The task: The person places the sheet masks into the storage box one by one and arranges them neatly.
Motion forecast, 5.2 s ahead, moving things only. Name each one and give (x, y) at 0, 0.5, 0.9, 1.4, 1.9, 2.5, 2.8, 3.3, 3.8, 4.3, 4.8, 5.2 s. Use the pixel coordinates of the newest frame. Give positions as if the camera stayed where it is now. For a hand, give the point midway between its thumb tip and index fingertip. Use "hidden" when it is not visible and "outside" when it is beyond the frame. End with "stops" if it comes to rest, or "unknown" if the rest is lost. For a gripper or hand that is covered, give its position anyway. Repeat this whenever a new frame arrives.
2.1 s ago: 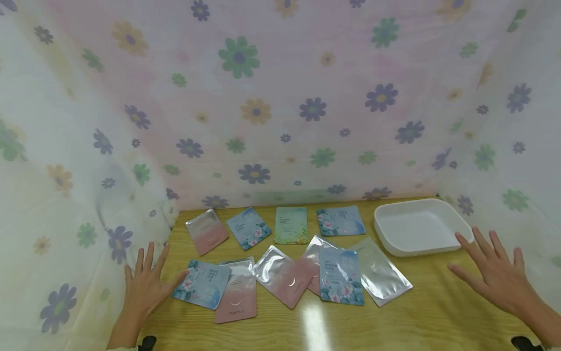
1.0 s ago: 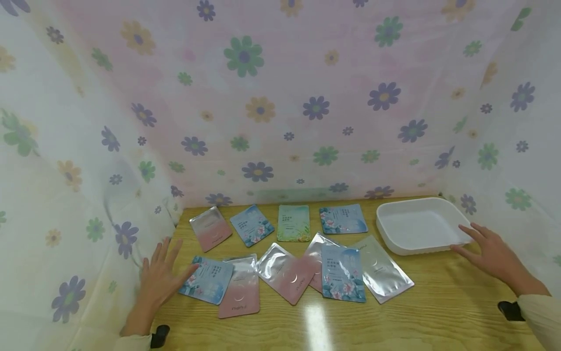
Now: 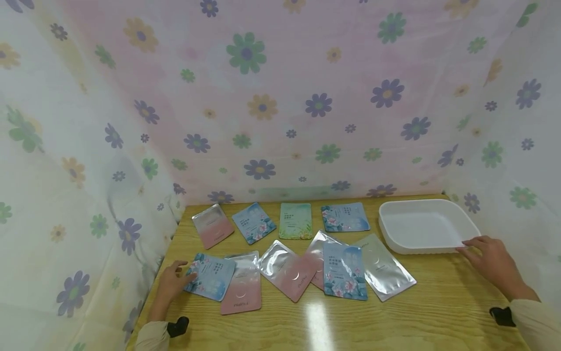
blue floral sheet mask packet: (210, 277) (211, 277) (212, 276) (210, 281) (208, 274) (218, 257) (230, 249) (249, 236) (276, 227) (307, 218) (341, 214) (367, 214)
left hand: (195, 270) (196, 277) (199, 277) (201, 278) (195, 272) (204, 258) (215, 250) (235, 238) (262, 227) (291, 217) (326, 212) (353, 210)

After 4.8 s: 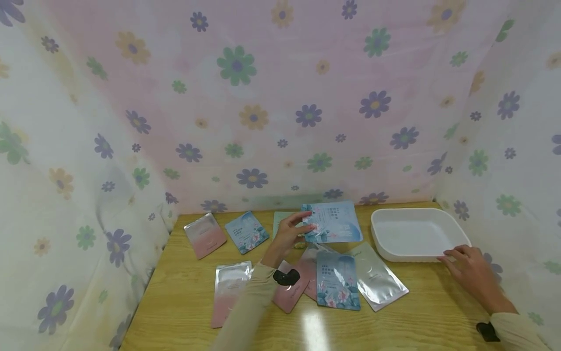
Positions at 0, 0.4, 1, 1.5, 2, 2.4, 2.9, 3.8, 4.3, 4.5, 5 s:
blue floral sheet mask packet: (332, 222) (357, 222) (387, 223) (396, 232) (397, 234) (398, 233) (404, 237) stops
left hand: (317, 219) (344, 218) (377, 219) (391, 225) (396, 230) (394, 231) (400, 245) (396, 232) (369, 234) (355, 234) (313, 236)

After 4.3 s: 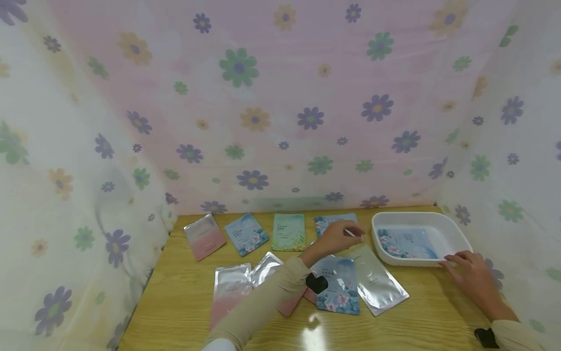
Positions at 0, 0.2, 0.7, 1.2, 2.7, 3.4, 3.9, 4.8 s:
pink and silver sheet mask packet: (231, 293) (231, 293) (231, 293) (231, 293) (231, 293) (230, 295) (230, 293) (225, 282)
left hand: (370, 238) (356, 238) (313, 239) (275, 240) (217, 298) (221, 308) (220, 306) (216, 291)

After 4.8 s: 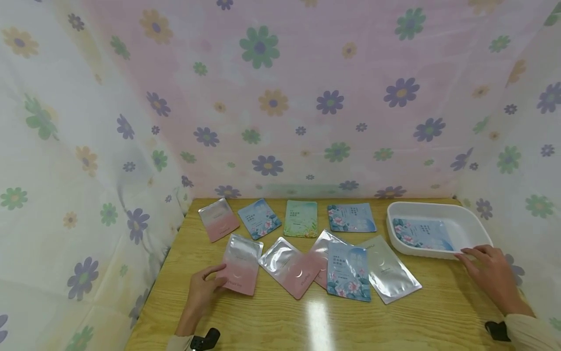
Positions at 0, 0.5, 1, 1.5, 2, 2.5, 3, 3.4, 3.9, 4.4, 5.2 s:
pink and silver sheet mask packet: (240, 264) (240, 252) (254, 239) (273, 226) (302, 223) (328, 221) (355, 222) (372, 223) (392, 220) (406, 224) (411, 228)
left hand: (230, 273) (228, 263) (241, 249) (259, 234) (286, 225) (312, 219) (338, 217) (355, 215) (375, 209) (395, 209) (409, 216)

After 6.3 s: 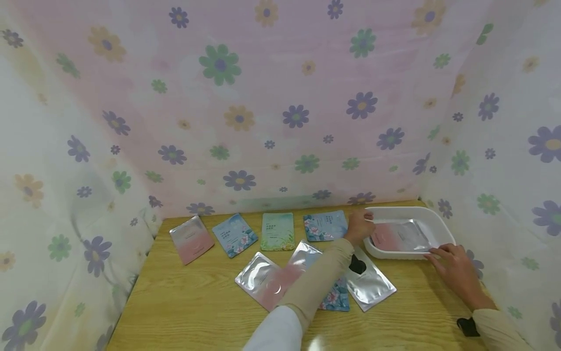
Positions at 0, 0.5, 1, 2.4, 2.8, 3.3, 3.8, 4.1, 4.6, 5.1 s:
left hand: (379, 221) (376, 230) (351, 236) (259, 252) (252, 255) (256, 262) (258, 269) stops

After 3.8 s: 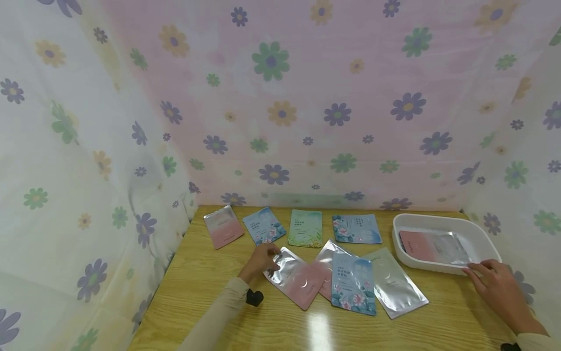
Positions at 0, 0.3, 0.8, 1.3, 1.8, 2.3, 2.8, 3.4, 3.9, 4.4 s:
pink and silver sheet mask packet: (295, 278) (294, 278) (296, 278) (295, 279) (295, 280) (297, 271) (306, 260) (326, 246) (345, 234) (374, 230)
left hand: (285, 263) (284, 265) (286, 267) (287, 266) (285, 264) (283, 258) (290, 248) (307, 236) (326, 224) (353, 222)

